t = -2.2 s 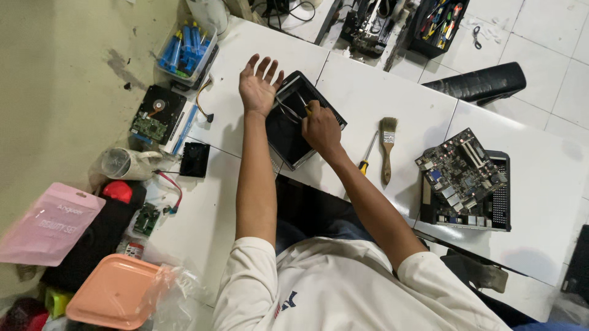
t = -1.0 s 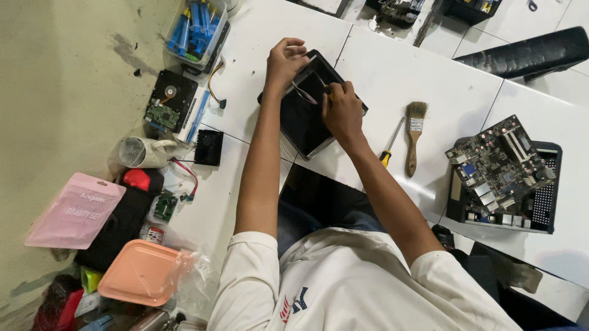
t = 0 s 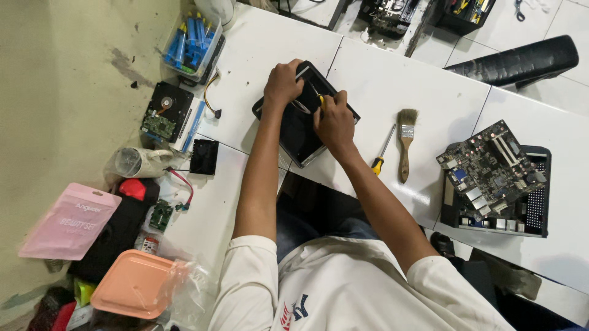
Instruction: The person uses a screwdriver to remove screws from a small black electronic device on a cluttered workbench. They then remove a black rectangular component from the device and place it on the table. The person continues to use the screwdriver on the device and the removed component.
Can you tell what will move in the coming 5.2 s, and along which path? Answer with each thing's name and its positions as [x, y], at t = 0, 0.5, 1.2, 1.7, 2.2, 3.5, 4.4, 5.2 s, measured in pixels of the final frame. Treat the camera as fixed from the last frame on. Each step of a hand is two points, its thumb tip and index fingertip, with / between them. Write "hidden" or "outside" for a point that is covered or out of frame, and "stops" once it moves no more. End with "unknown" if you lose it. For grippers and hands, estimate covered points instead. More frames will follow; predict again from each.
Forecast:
left hand: [300, 79]/[302, 64] [300, 78]/[301, 65] [302, 80]/[300, 65] [301, 78]/[301, 65] [303, 76]/[302, 61] [295, 85]/[294, 77] stops

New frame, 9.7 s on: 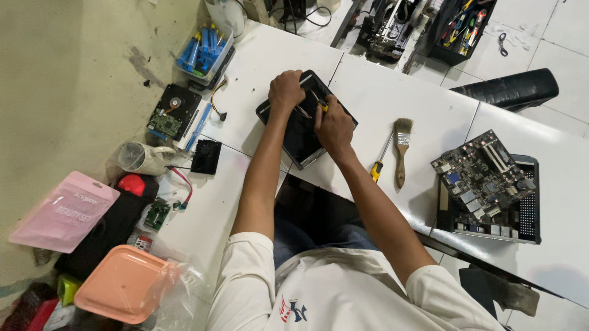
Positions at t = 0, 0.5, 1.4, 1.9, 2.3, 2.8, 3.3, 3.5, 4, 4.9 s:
right hand: [318, 107]/[327, 99] [319, 106]/[326, 102] [321, 112]/[325, 102] [319, 111]/[325, 101] [320, 107]/[325, 104] [315, 111]/[308, 103] [317, 101]/[326, 87] [316, 105]/[322, 93] [322, 102]/[314, 101] [317, 102]/[326, 99]

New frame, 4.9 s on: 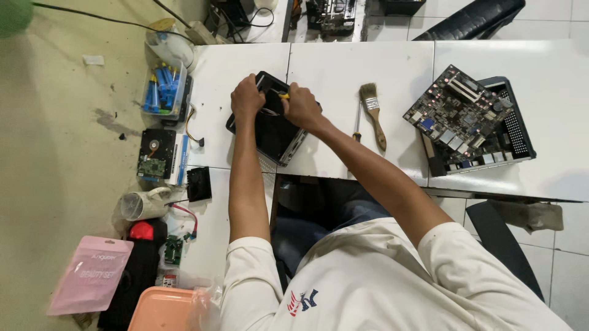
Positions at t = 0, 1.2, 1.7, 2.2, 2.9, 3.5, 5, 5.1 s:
right hand: [283, 100]/[291, 94] [270, 104]/[270, 104] [281, 96]/[284, 85] [281, 102]/[282, 97] [278, 94]/[283, 90] [280, 106]/[279, 101] [280, 109]/[289, 107] [281, 107]/[287, 102]

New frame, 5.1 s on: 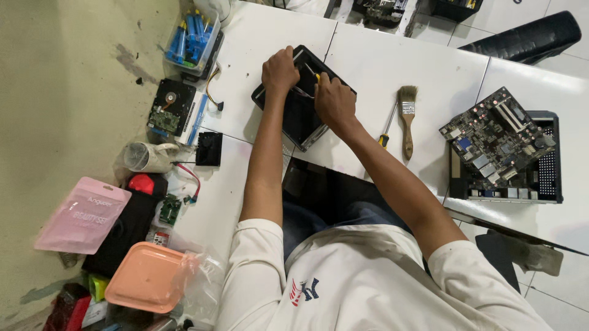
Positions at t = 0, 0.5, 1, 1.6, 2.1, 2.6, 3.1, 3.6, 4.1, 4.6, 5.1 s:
right hand: [316, 86]/[323, 82] [318, 85]/[322, 79] [319, 86]/[322, 79] [318, 88]/[320, 86] [313, 81]/[321, 77] [315, 82]/[317, 77] [314, 85]/[318, 76] [316, 84]/[318, 79] [312, 86]/[322, 64] [321, 83]/[321, 79] [321, 84]/[322, 79]

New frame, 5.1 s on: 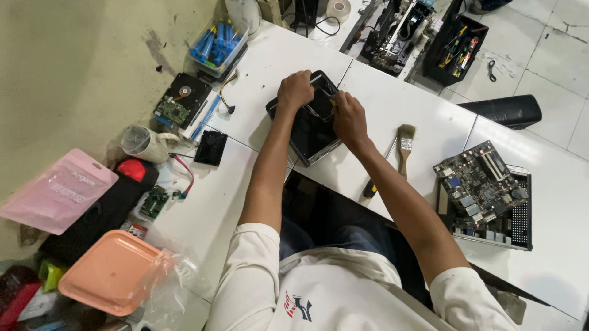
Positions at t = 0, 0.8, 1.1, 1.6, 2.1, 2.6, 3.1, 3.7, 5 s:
yellow and black screwdriver: [333, 102] [333, 103] [382, 109] [373, 127] stops
yellow and black screwdriver: [383, 165] [383, 165] [383, 165] [384, 170] [402, 156] [334, 108] [336, 106] [336, 106] [339, 102]
right hand: [334, 104]/[336, 99] [338, 108]/[334, 104] [382, 115]/[387, 112] [381, 150]/[398, 151] [394, 165]/[408, 158] [337, 116]/[333, 109] [338, 117]/[334, 105] [338, 117]/[336, 104] [344, 112]/[340, 114]

